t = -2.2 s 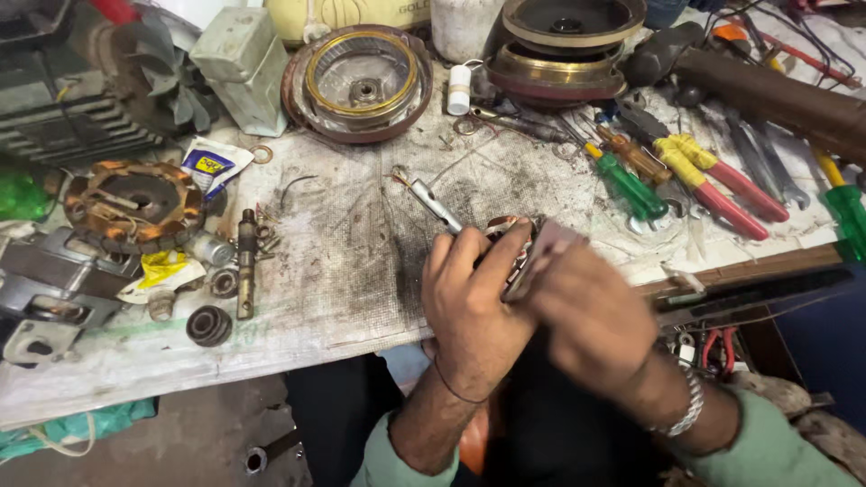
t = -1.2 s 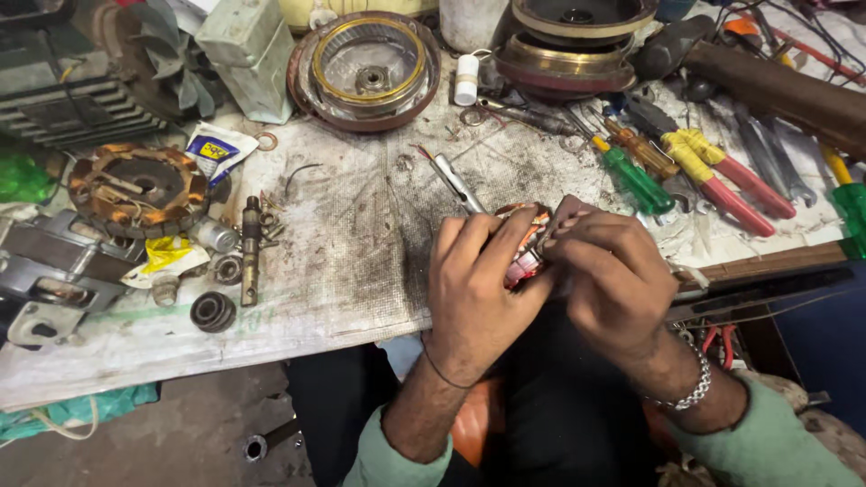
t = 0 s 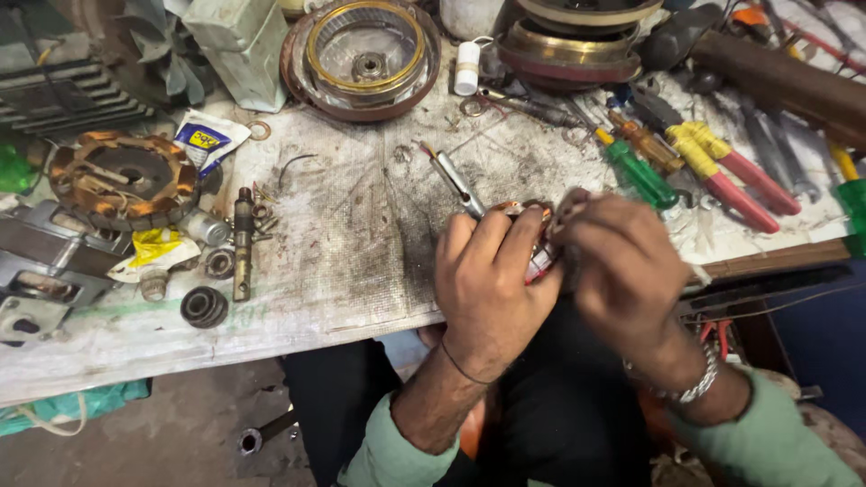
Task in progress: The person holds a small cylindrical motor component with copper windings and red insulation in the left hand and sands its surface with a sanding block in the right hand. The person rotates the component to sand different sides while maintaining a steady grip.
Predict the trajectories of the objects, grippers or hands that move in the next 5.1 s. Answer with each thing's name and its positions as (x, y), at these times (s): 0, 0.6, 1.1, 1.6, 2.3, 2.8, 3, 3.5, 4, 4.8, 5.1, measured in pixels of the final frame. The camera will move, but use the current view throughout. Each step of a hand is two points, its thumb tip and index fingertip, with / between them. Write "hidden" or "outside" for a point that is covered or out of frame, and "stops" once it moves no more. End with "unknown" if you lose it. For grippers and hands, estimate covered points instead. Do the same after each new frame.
reddish-brown sanding block: (571, 214) (571, 239) (573, 229) (570, 229) (567, 219) (570, 219) (572, 230) (579, 214) (571, 215) (579, 229) (576, 218)
left hand: (546, 254)/(540, 209) (551, 247)/(535, 206) (548, 255)/(556, 204) (545, 253)/(550, 205) (556, 259)/(538, 207) (555, 258)/(555, 204) (543, 261)/(554, 203) (557, 257)/(556, 203) (553, 255)/(552, 197) stops
right hand: (581, 251)/(569, 241) (562, 265)/(552, 260) (572, 255)/(564, 245) (572, 256)/(566, 248) (584, 237)/(576, 227) (574, 250)/(564, 238) (575, 270)/(566, 254) (582, 263)/(567, 248) (586, 251)/(576, 231) (589, 262)/(566, 252) (584, 248)/(569, 236)

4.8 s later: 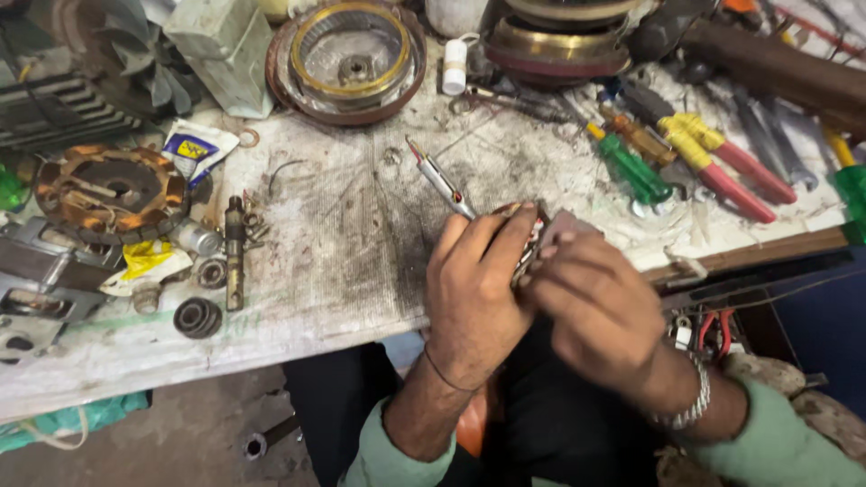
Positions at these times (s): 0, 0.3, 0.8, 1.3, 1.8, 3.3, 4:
small copper-wound stator with silver shaft: (514, 241) (517, 246) (516, 249) (518, 245) (518, 245) (495, 255) (497, 254)
reddish-brown sanding block: (566, 235) (561, 225) (559, 217) (562, 219) (559, 212) (542, 224) (541, 222)
left hand: (530, 254)/(530, 203) (541, 255)/(531, 207) (541, 257)/(536, 208) (535, 265)/(537, 208) (547, 253)/(531, 204) (526, 264)/(507, 216) (526, 267)/(525, 223)
right hand: (577, 269)/(552, 260) (570, 255)/(553, 244) (577, 254)/(561, 236) (581, 260)/(560, 249) (599, 222)/(577, 202) (559, 245)/(551, 234) (562, 266)/(541, 249)

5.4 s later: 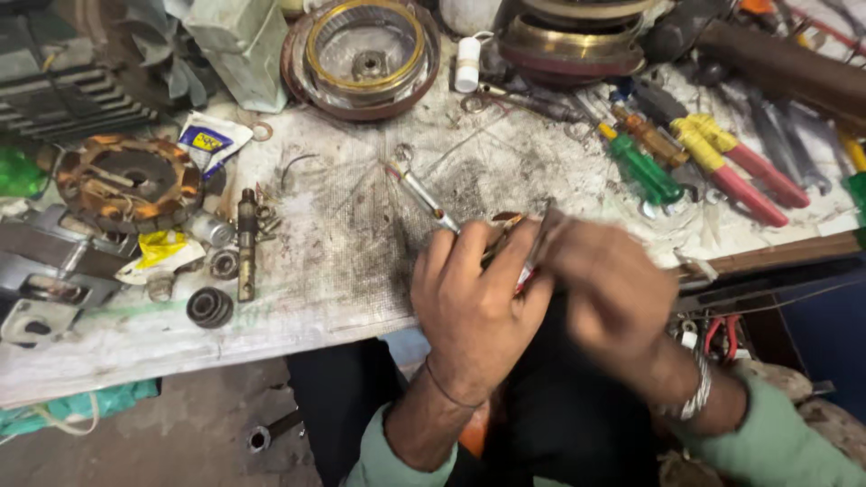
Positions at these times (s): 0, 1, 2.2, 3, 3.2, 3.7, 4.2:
small copper-wound stator with silver shaft: (503, 252) (484, 237) (516, 230) (510, 242) stops
reddish-brown sanding block: (549, 230) (623, 186) (616, 185) (558, 217) (558, 220) (567, 219) (562, 229)
left hand: (533, 268)/(534, 220) (509, 243)/(478, 206) (549, 260)/(517, 198) (545, 255)/(530, 204) (539, 252)/(528, 203) (547, 255)/(540, 204) (540, 255)/(538, 202)
right hand: (574, 278)/(551, 268) (666, 164)/(657, 160) (649, 173)/(649, 160) (566, 241)/(550, 238) (558, 236)/(549, 234) (564, 242)/(559, 245) (558, 253)/(547, 253)

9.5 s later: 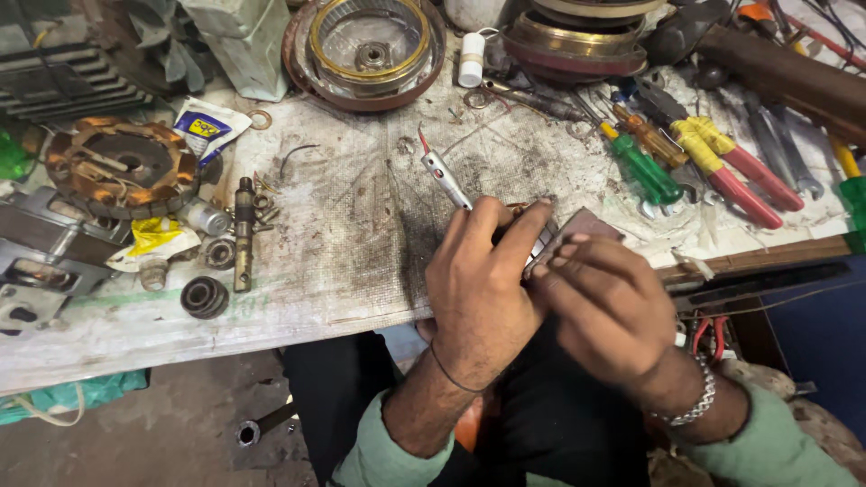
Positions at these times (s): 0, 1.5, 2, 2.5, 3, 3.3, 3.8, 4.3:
small copper-wound stator with silver shaft: (524, 239) (527, 239) (525, 237) (526, 237) (522, 238) (526, 242) (510, 237) (499, 224)
reddish-brown sanding block: (582, 233) (577, 231) (572, 218) (570, 214) (570, 235) (585, 211) (609, 185) (619, 184)
left hand: (537, 262)/(550, 205) (541, 247)/(545, 210) (549, 247)/(546, 206) (538, 249)/(544, 207) (550, 248)/(546, 206) (559, 240)/(538, 211) (545, 252)/(527, 197) (534, 248)/(501, 189)
right hand: (569, 276)/(552, 261) (568, 262)/(560, 256) (582, 246)/(573, 235) (586, 260)/(567, 248) (572, 259)/(554, 253) (602, 210)/(592, 198) (635, 176)/(638, 167) (657, 167)/(657, 164)

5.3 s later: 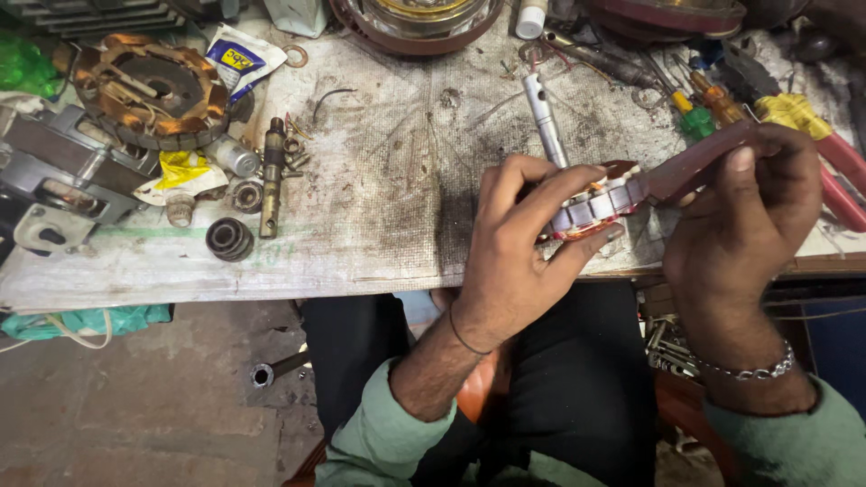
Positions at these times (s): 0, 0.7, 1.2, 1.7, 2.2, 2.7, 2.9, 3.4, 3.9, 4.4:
small copper-wound stator with silver shaft: (590, 202) (580, 217) (582, 213) (591, 208) (587, 206) (584, 210) (595, 210) (590, 214) stops
reddish-brown sanding block: (695, 162) (634, 188) (651, 196) (654, 204) (656, 201) (639, 206) (651, 208) (641, 210) (642, 208) (643, 193)
left hand: (609, 235)/(596, 178) (612, 238)/(608, 159) (601, 234)/(617, 169) (603, 238)/(626, 169) (603, 237)/(622, 171) (605, 240)/(621, 172) (608, 241)/(625, 175) (599, 242)/(623, 174) (617, 240)/(631, 175) (621, 247)/(616, 171)
right hand: (739, 157)/(736, 154) (647, 198)/(645, 193) (629, 225)/(633, 221) (624, 240)/(620, 230) (637, 234)/(630, 229) (645, 246)/(625, 233) (642, 240)/(631, 226) (644, 250)/(624, 242) (638, 243)/(633, 226) (665, 219)/(656, 206)

